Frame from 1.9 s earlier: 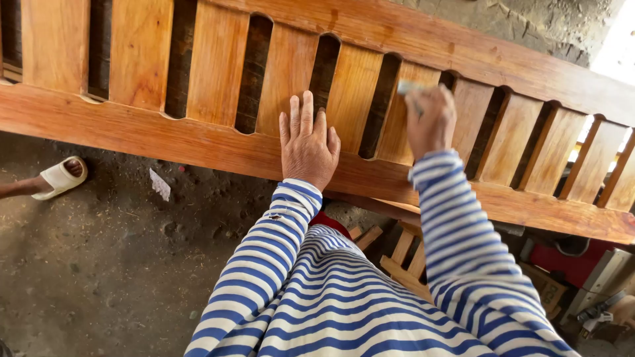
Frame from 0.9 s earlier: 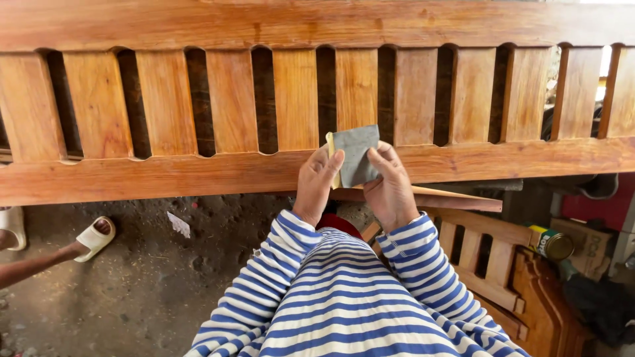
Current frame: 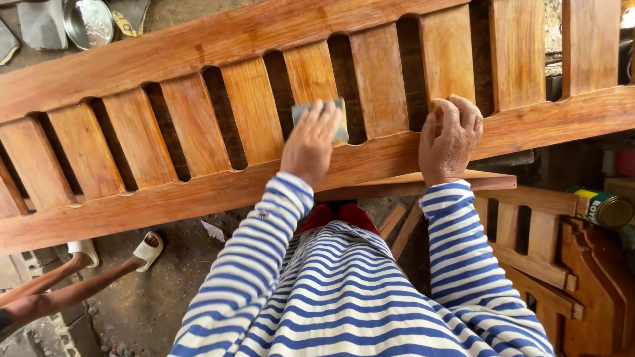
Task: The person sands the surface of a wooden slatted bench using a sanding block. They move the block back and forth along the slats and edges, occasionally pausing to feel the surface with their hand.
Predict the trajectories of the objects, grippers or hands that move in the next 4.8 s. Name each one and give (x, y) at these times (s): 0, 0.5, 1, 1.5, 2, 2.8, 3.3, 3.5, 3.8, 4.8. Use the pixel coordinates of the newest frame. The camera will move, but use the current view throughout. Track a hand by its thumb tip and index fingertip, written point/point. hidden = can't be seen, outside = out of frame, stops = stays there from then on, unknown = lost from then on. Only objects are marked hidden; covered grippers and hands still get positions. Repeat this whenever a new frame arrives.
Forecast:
folded gray sandpaper pad: (319, 122) (317, 143) (312, 146) (304, 81) (302, 67) (315, 95) (306, 69) (319, 147) (308, 95) (261, 164)
left hand: (325, 136)/(337, 113) (327, 157)/(335, 134) (323, 159)/(330, 137) (318, 95)/(320, 73) (318, 80)/(320, 60) (328, 109)/(332, 86) (320, 86)/(325, 63) (330, 153)/(337, 133) (315, 106)/(328, 86) (277, 172)/(280, 158)
right hand: (431, 114)/(437, 102) (431, 119)/(440, 103) (431, 118)/(438, 105) (433, 118)/(439, 105) (432, 118)/(438, 107) (433, 118)/(438, 106) (432, 119)/(437, 107) (432, 119)/(436, 107) (434, 118)/(436, 107) (370, 111)/(382, 83)

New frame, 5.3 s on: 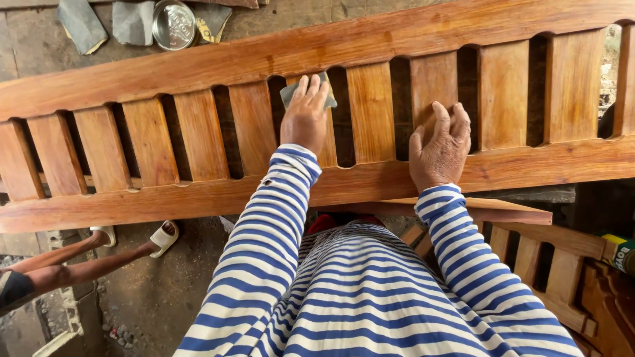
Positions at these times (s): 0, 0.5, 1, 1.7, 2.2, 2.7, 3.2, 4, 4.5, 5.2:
folded gray sandpaper pad: (309, 93) (301, 119) (305, 157) (301, 128) (296, 148) (300, 154) (299, 117) (310, 164) (296, 106) (315, 118)
left hand: (322, 109)/(325, 83) (313, 134)/(319, 110) (315, 169)/(322, 150) (309, 137)/(316, 119) (310, 158)/(309, 138) (314, 165)/(313, 143) (314, 124)/(315, 104) (322, 178)/(328, 156) (310, 120)/(316, 99) (318, 135)/(333, 109)

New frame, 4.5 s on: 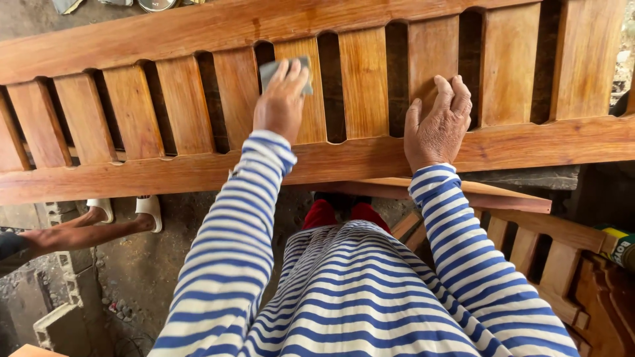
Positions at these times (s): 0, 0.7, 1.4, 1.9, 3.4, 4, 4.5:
folded gray sandpaper pad: (286, 77) (304, 91) (295, 108) (287, 59) (253, 128) (241, 114) (244, 67)
left hand: (300, 93)/(306, 70) (308, 109)/(323, 81) (296, 127)/(314, 97) (302, 78)/(306, 53) (255, 142)/(258, 127) (251, 133)/(257, 106) (261, 88)/(261, 64)

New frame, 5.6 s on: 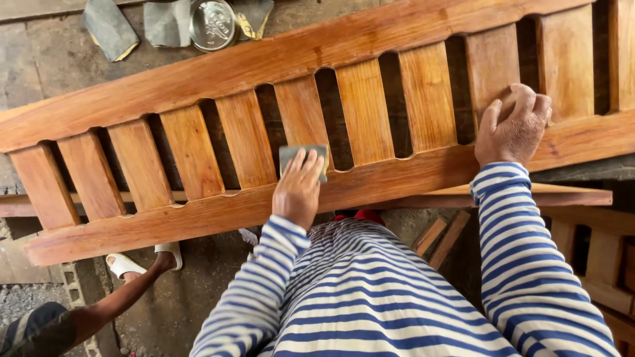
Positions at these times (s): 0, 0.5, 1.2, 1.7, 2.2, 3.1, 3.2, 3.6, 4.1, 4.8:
folded gray sandpaper pad: (304, 163) (303, 163) (304, 162) (303, 104) (301, 131) (312, 157) (308, 157) (298, 159) (314, 160) (317, 163)
left hand: (314, 179)/(321, 159) (317, 176)/(317, 154) (316, 176)/(320, 155) (315, 122)/(320, 98) (309, 146)/(316, 127) (305, 145)/(306, 158) (306, 144)/(303, 156) (306, 168)/(298, 158) (318, 167)/(317, 161) (319, 168)/(316, 165)
right hand: (499, 104)/(515, 87) (501, 106)/(513, 89) (500, 107)/(515, 90) (497, 107)/(513, 91) (497, 106)/(514, 89) (497, 106)/(509, 94) (497, 104)/(509, 93) (494, 105)/(510, 92) (499, 105)/(510, 96) (498, 106)/(502, 95)

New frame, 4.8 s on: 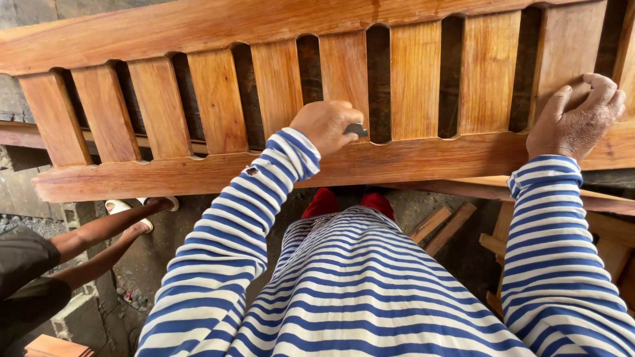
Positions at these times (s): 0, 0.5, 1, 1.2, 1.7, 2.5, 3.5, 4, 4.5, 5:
folded gray sandpaper pad: (354, 130) (326, 54) (329, 128) (342, 143) (323, 153) (372, 107) (357, 116) (350, 84) (355, 97) (363, 105)
left hand: (355, 136)/(352, 131) (341, 52)/(332, 54) (325, 115)/(317, 119) (334, 137)/(326, 146) (315, 159)/(310, 159) unknown
right hand: (572, 92)/(581, 79) (572, 94)/(596, 82) (378, 147)/(369, 131) (359, 143)/(355, 144) (331, 160)/(330, 149) (364, 109)/(381, 87) (341, 114)/(372, 98) (331, 80)/(359, 81) (345, 98)/(357, 108) (351, 99)/(371, 103)

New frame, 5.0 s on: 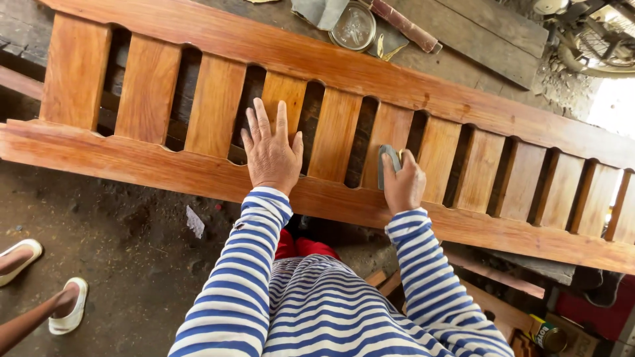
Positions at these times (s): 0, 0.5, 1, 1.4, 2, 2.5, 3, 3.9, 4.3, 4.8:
folded gray sandpaper pad: (390, 164) (396, 170) (406, 154) (419, 131) (419, 137) (401, 129) (389, 139) (387, 157) (394, 150) (401, 173)
right hand: (383, 156)/(395, 164) (387, 158)/(399, 164) (403, 143)/(407, 149) (409, 126)/(420, 126) (406, 132)/(418, 129) (392, 127)/(402, 131) (378, 137)/(387, 139) (376, 158)/(383, 157) (386, 152)/(386, 147) (392, 177)/(400, 173)

